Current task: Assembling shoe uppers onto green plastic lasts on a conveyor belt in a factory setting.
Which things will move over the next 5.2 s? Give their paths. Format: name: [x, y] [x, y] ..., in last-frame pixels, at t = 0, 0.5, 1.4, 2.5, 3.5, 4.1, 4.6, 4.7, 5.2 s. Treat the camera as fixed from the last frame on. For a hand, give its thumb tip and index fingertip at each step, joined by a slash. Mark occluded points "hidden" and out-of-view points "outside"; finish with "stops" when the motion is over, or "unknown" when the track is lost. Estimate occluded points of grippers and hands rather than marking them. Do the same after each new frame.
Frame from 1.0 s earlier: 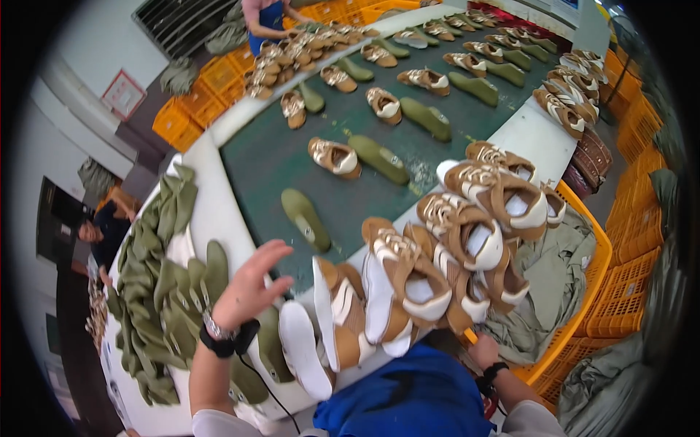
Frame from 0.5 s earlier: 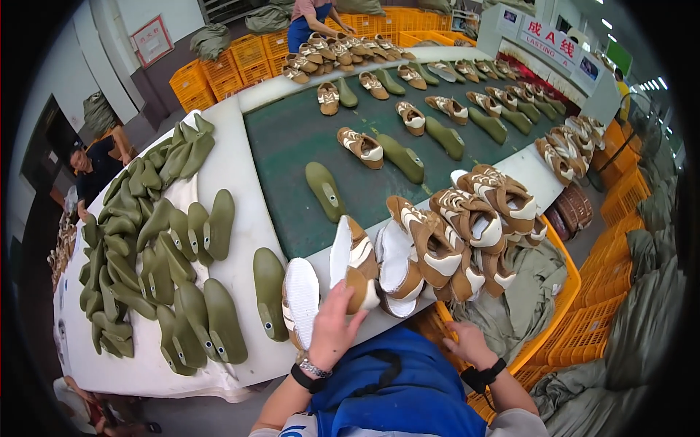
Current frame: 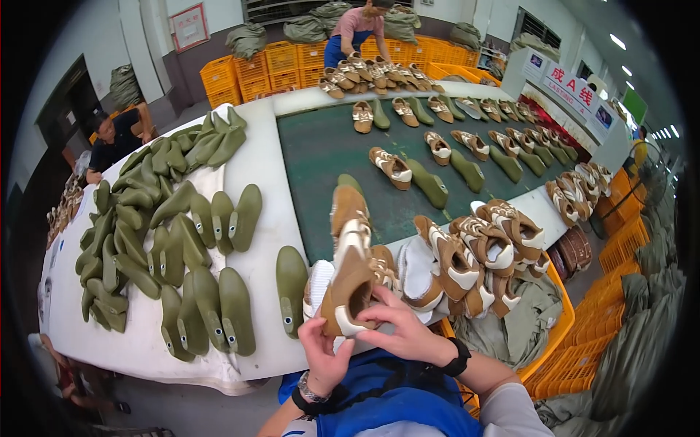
brown and white shoe upper: [350, 264] [326, 272] [340, 280] [341, 272] [318, 197] [336, 170] [346, 159] stops
left hand: [351, 343]/[325, 318] [313, 314]/[297, 292] [339, 308]/[346, 300] [347, 323]/[348, 319] [300, 222]/[292, 214] [335, 187]/[327, 182] [281, 200]/[275, 191] [260, 211]/[252, 202] [255, 224]/[249, 209]
right hand: [361, 339]/[357, 315] [341, 318]/[345, 296] [361, 305]/[361, 289] [357, 302]/[359, 279] [450, 356]/[455, 343] [430, 365]/[429, 358] [428, 348]/[433, 342] [439, 345]/[445, 345] [437, 343]/[445, 343]

